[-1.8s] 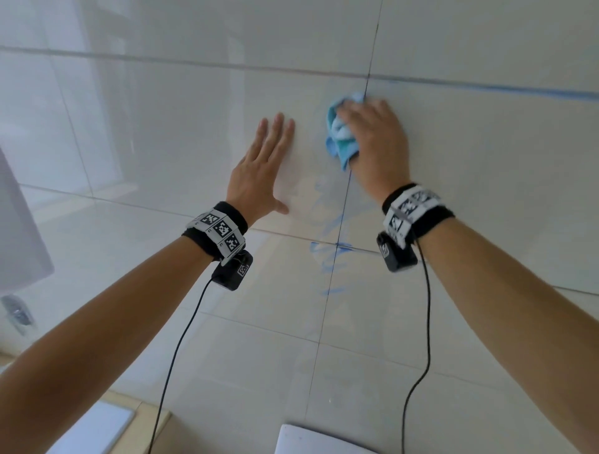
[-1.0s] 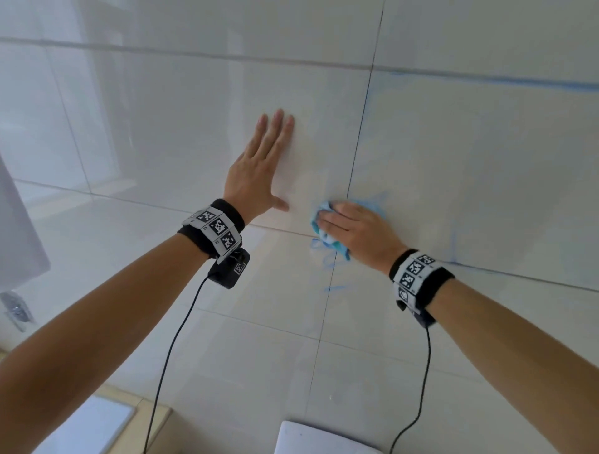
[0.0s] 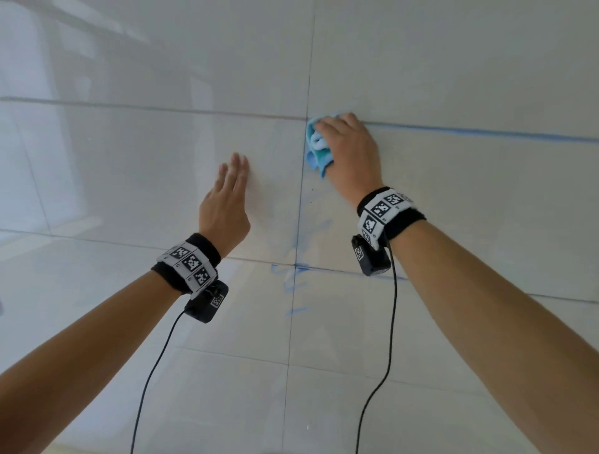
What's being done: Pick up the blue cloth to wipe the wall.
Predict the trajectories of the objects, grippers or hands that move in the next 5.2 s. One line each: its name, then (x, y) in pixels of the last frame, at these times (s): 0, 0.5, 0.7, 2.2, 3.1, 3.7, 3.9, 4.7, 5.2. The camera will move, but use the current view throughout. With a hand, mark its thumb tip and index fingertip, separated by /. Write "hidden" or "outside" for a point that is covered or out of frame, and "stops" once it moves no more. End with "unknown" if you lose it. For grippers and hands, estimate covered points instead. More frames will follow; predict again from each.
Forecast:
blue cloth: (319, 146) (411, 151) (377, 150) outside outside outside outside outside outside
left hand: (228, 214)/(241, 161) (306, 174)/(299, 129) (269, 163)/(274, 111) (523, 147)/(566, 94) (521, 152)/(567, 98) outside outside (595, 358)/(591, 361) outside
right hand: (324, 156)/(319, 135) (406, 160)/(410, 139) (373, 158)/(375, 139) outside outside outside outside outside outside

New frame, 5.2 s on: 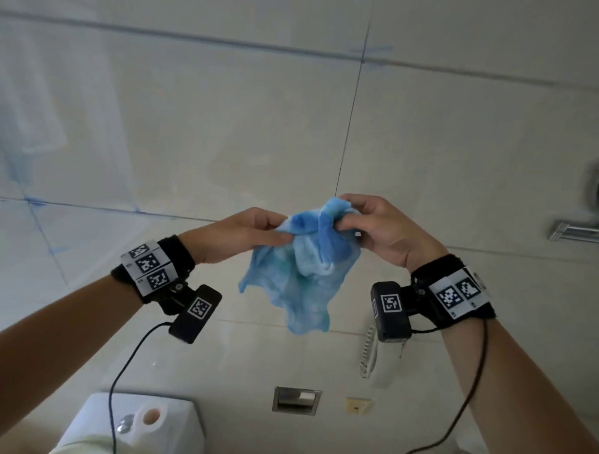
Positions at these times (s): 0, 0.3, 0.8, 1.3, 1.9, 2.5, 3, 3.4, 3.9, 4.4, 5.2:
blue cloth: (304, 260) (289, 228) (282, 208) (271, 226) (301, 190) (457, 23) (440, 41) (398, 50) (393, 64) (403, 61) (302, 54)
left hand: (291, 237)/(293, 245) (279, 182)/(280, 196) (241, 172)/(255, 171) (219, 172)/(224, 176) (316, 154)/(325, 139) (295, 7)/outside outside outside outside (232, 6)/outside outside
right hand: (337, 226)/(328, 214) (327, 214)/(304, 231) (314, 196)/(311, 180) (334, 213)/(320, 191) (338, 179)/(318, 189) (447, 51)/(472, 10) (412, 72)/(418, 35) (377, 81)/(367, 53) (371, 100)/(364, 69) (369, 89)/(368, 64) (276, 97)/(274, 58)

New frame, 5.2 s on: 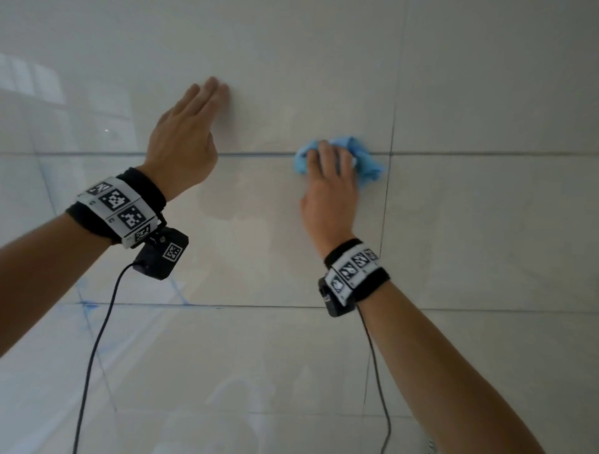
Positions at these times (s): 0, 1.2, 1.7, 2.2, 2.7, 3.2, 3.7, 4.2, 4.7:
blue cloth: (339, 156) (311, 159) (262, 160) (175, 163) (75, 158) (38, 158) (18, 106) (42, 190) (57, 183)
left hand: (195, 132)/(218, 84) (133, 161)/(151, 115) (108, 154)/(138, 114) (19, 207)/outside outside outside outside outside outside
right hand: (318, 192)/(314, 162) (291, 186)/(285, 160) (240, 191)/(237, 160) (158, 189)/(156, 162) (66, 193)/(58, 170) (33, 187)/(13, 167) (18, 133)/(2, 114) (49, 208)/(31, 205) (50, 208)/(39, 199)

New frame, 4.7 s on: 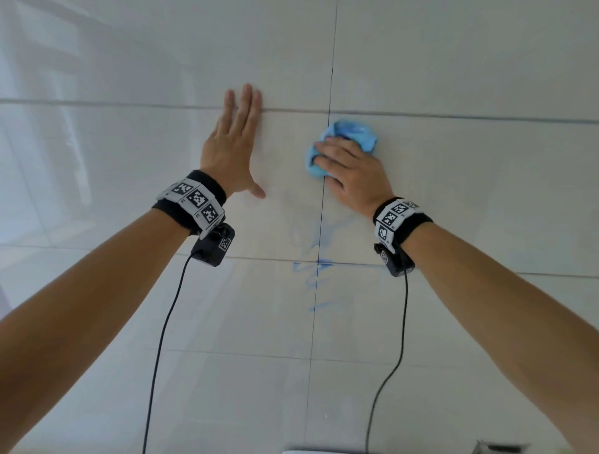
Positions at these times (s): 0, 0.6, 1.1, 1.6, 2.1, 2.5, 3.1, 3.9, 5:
blue cloth: (341, 143) (357, 148) (352, 186) (319, 225) (288, 240) (367, 172) (369, 202) (402, 140) (359, 121)
left hand: (268, 202)/(252, 92) (269, 211)/(263, 121) (255, 250)/(262, 161) (256, 254)/(251, 163) (258, 256)/(250, 167) (257, 254)/(252, 168) (268, 237)/(268, 166) (317, 214)/(295, 130) (297, 220)/(293, 141)
right hand: (327, 168)/(316, 159) (338, 170)/(331, 159) (343, 207)/(331, 197) (304, 248)/(298, 238) (280, 260)/(274, 254) (345, 192)/(340, 185) (356, 226)/(347, 210) (379, 162)/(376, 145) (342, 140)/(333, 130)

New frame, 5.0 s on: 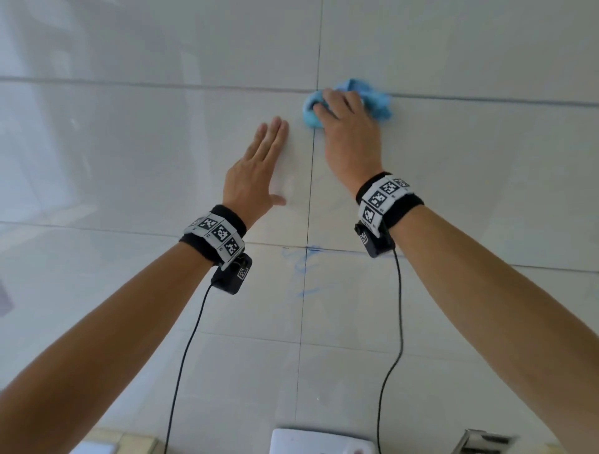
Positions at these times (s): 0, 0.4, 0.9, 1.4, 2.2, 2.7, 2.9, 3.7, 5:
blue cloth: (347, 102) (329, 171) (313, 237) (329, 255) (475, 159) (418, 212) (430, 188) (417, 249) (466, 267)
left hand: (285, 205)/(279, 123) (282, 209)/(274, 130) (245, 263)/(250, 184) (251, 265)/(250, 191) (325, 244)/(327, 177) (344, 224)/(356, 157) (342, 225)/(359, 157) (343, 228)/(362, 162) (356, 270)/(370, 210)
right hand: (330, 122)/(321, 111) (324, 192)/(308, 184) (307, 256)/(294, 247) (323, 272)/(312, 260) (477, 171)/(485, 153) (404, 224)/(396, 210) (426, 203)/(417, 184) (429, 265)/(419, 247) (471, 284)/(460, 266)

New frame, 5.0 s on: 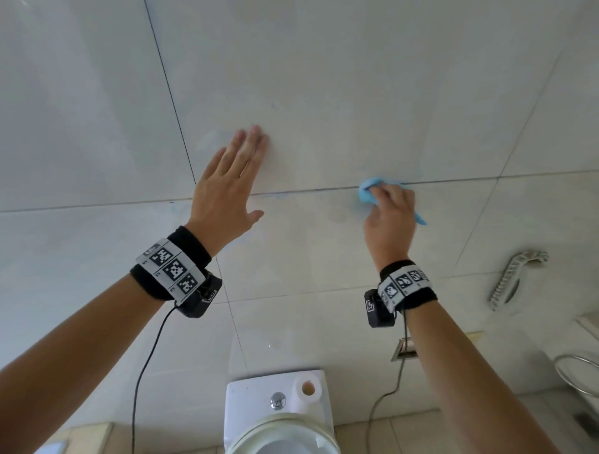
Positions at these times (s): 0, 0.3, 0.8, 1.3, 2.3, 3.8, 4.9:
blue cloth: (376, 191) (340, 196) (299, 193) (274, 203) (237, 202) (228, 204) (233, 203)
left hand: (260, 214)/(258, 138) (260, 194)/(257, 138) (152, 249)/(109, 161) (152, 252)/(110, 165) (148, 254)/(113, 168) (153, 254)/(118, 171) (155, 253)/(119, 171)
right hand: (381, 209)/(371, 191) (337, 214)/(330, 194) (307, 213)/(299, 194) (289, 222)/(278, 203) (244, 219)/(236, 203) (236, 217)/(226, 201) (246, 224)/(230, 199)

